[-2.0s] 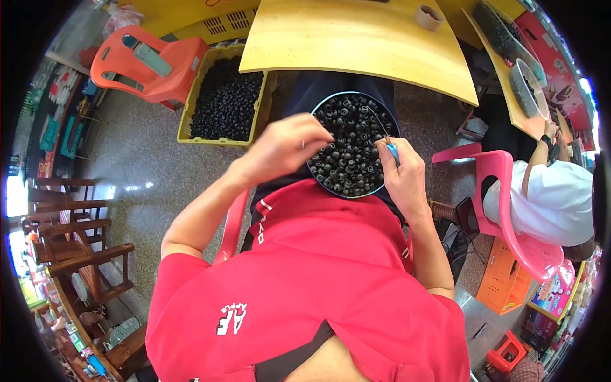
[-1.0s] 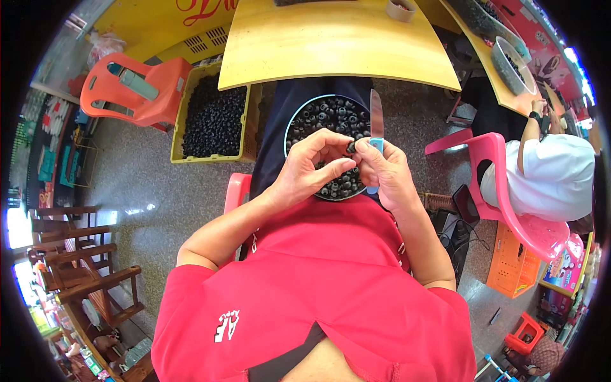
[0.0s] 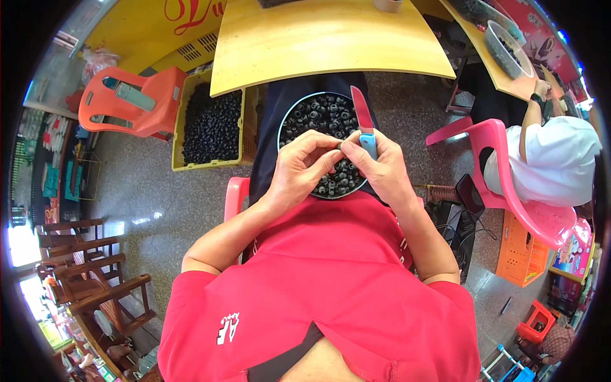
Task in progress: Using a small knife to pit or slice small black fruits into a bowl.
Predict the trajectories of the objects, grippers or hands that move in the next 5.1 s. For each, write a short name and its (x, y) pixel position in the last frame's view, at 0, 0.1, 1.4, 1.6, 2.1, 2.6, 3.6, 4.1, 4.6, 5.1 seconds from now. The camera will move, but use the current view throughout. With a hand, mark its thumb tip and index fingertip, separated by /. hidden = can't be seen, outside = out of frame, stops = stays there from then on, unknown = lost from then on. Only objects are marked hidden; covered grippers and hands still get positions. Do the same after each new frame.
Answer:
small knife with blue handle: (367, 129) (368, 128) (336, 147) (336, 146) (332, 140) (351, 127) (333, 149) (331, 147) (319, 141) (344, 131)
small black fruit: (340, 146) (341, 147) (330, 141) (330, 141) (330, 142) (320, 141) (325, 144) (324, 145) (320, 162) (322, 149)
left hand: (338, 154)/(341, 146) (338, 154)/(341, 147) (327, 148)/(330, 142) (326, 147)/(328, 141) (328, 147)/(328, 143) (315, 149)/(319, 142) (321, 152)/(323, 145) (320, 151)/(320, 146) (314, 166)/(317, 159) (319, 157)/(323, 146)
right hand: (349, 143)/(347, 146) (351, 142)/(349, 146) (348, 153)/(349, 146) (347, 153)/(348, 145) (344, 150)/(346, 144) (342, 142)/(344, 142) (345, 156)/(346, 150) (343, 154)/(345, 150) (338, 153)/(341, 151) (330, 144)/(328, 152)

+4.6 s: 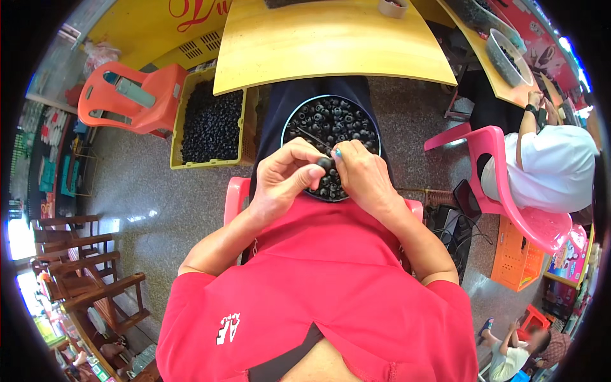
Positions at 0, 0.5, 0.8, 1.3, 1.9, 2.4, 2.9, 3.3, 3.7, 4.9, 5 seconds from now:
small knife with blue handle: (322, 143) (348, 134) (354, 137) (376, 132) (377, 138) (374, 137) (378, 137) (363, 136) stops
small black fruit: (324, 164) (326, 151) (303, 141) hidden hidden hidden hidden hidden hidden hidden hidden
left hand: (318, 169)/(321, 161) (323, 159)/(327, 149) (298, 147)/(299, 138) (241, 127)/(239, 116) (327, 157)/(329, 152) (334, 153)/(336, 143) (325, 160)/(325, 151) (329, 151)/(336, 138) (334, 153)/(338, 138) (335, 156)/(336, 144) (335, 155)/(335, 143)
right hand: (340, 156)/(343, 154) (335, 147)/(332, 155) (340, 145)/(333, 153) (363, 136)/(355, 143) (365, 142)/(357, 147) (362, 140)/(354, 146) (365, 141)/(358, 146) (352, 142)/(344, 148) stops

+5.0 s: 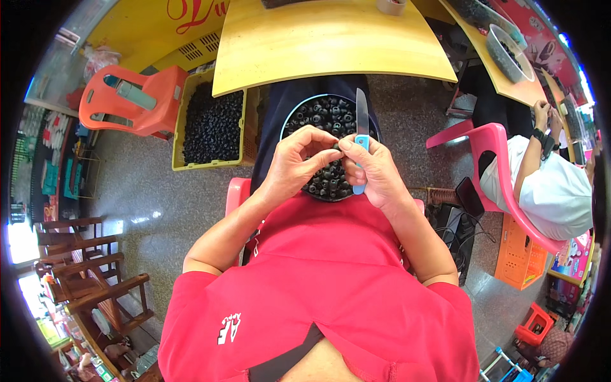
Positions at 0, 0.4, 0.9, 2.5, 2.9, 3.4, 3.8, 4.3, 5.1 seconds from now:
small knife with blue handle: (362, 138) (369, 135) (369, 133) (347, 136) (371, 129) (379, 137) (373, 137) (363, 131) (370, 130)
small black fruit: (338, 147) (338, 143) (338, 146) (320, 151) hidden hidden hidden hidden hidden
left hand: (335, 154)/(334, 142) (334, 147)/(338, 142) (335, 152)/(336, 145) (316, 156)/(316, 149) (205, 124)/(196, 118) (311, 150)/(305, 146) (313, 153)/(309, 148) (326, 158)/(323, 148) (337, 150)/(342, 141)
right hand: (346, 142)/(345, 146) (353, 138)/(349, 142) (352, 141)/(349, 143) (337, 141)/(334, 151) (359, 132)/(354, 141) (366, 141)/(361, 147) (361, 142)/(356, 148) (352, 139)/(348, 144) (350, 139)/(349, 140)

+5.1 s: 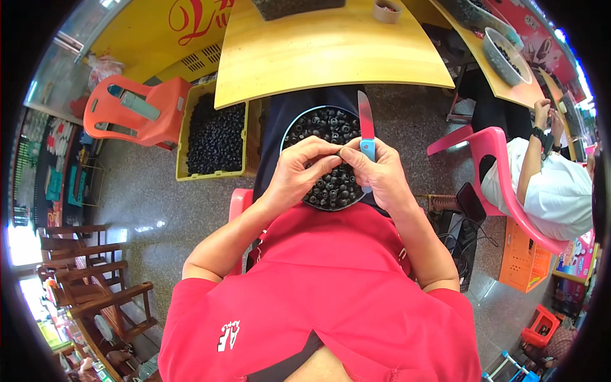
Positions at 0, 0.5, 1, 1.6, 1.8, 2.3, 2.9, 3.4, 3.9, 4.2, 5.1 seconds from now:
small knife with blue handle: (368, 139) (367, 140) (339, 155) (338, 147) (346, 142) (350, 148) (373, 141) (376, 143) (364, 147) (365, 147) (367, 142)
small black fruit: (340, 153) (338, 153) (331, 150) (330, 168) (326, 156) (315, 156) hidden hidden hidden hidden hidden
left hand: (336, 161)/(341, 151) (335, 160)/(337, 154) (326, 155)/(329, 148) (324, 166)/(328, 160) (322, 163)/(326, 154) (307, 161)/(309, 151) (243, 142)/(241, 131) (323, 171)/(333, 166) (338, 170)/(341, 160) (336, 161)/(339, 157) (333, 157)/(338, 152)
right hand: (349, 149)/(348, 151) (347, 151)/(345, 151) (346, 161)/(349, 157) (348, 159)/(349, 155) (335, 155)/(338, 164) (340, 156)/(333, 164) (361, 145)/(353, 152) (365, 147)/(356, 153) (344, 157)/(344, 156) (347, 154)/(346, 153) (347, 152)/(346, 149)

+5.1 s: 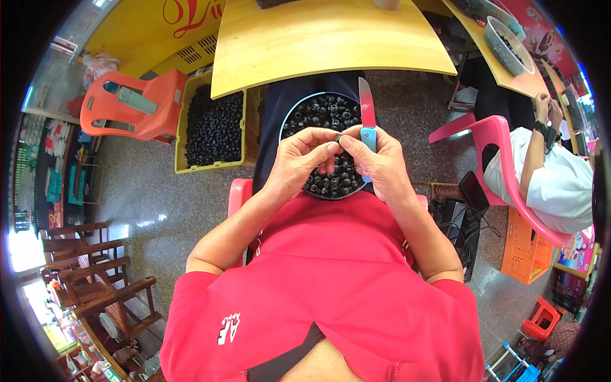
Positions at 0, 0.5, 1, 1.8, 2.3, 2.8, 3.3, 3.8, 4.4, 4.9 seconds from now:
small knife with blue handle: (368, 129) (368, 129) (367, 131) (336, 144) (331, 142) (338, 127) (345, 138) (379, 128) (377, 134) (364, 134)
small black fruit: (339, 138) (338, 144) (339, 145) (333, 139) (325, 142) (318, 147) (322, 149) hidden hidden hidden
left hand: (333, 144)/(338, 139) (332, 148)/(336, 141) (335, 151)/(337, 144) (327, 144)/(332, 137) (319, 145)/(321, 140) (312, 154)/(315, 146) (313, 154)/(316, 147) (221, 128)/(212, 117) (330, 173)/(333, 163) (335, 154)/(337, 143)
right hand: (347, 139)/(347, 136) (352, 138)/(349, 139) (350, 142)/(348, 140) (347, 152)/(349, 145) (345, 153)/(346, 146) (336, 144)/(338, 146) (337, 145)/(330, 157) (368, 133)/(361, 140) (364, 140)/(358, 145) (343, 147)/(341, 144)

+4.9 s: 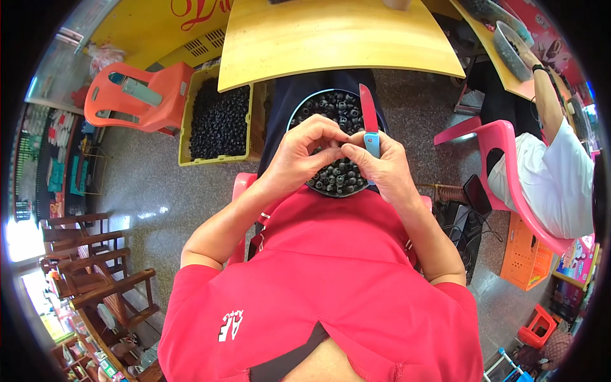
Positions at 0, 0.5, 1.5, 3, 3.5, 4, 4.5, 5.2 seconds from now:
small knife with blue handle: (371, 133) (374, 132) (352, 138) (374, 138) (388, 131) stops
small black fruit: (342, 145) (345, 145) (341, 140) (240, 120) hidden hidden hidden hidden
left hand: (342, 151)/(344, 140) (339, 151)/(346, 142) (334, 145)/(340, 138) (241, 127)/(238, 121) (305, 151)/(309, 142) (334, 173)/(338, 166) (341, 183)/(343, 173) (339, 149)/(344, 141)
right hand: (350, 144)/(348, 141) (357, 143)/(352, 141) (357, 149)/(359, 145) (361, 142)/(354, 152) (377, 135)/(368, 145) (378, 136)/(368, 146) unknown

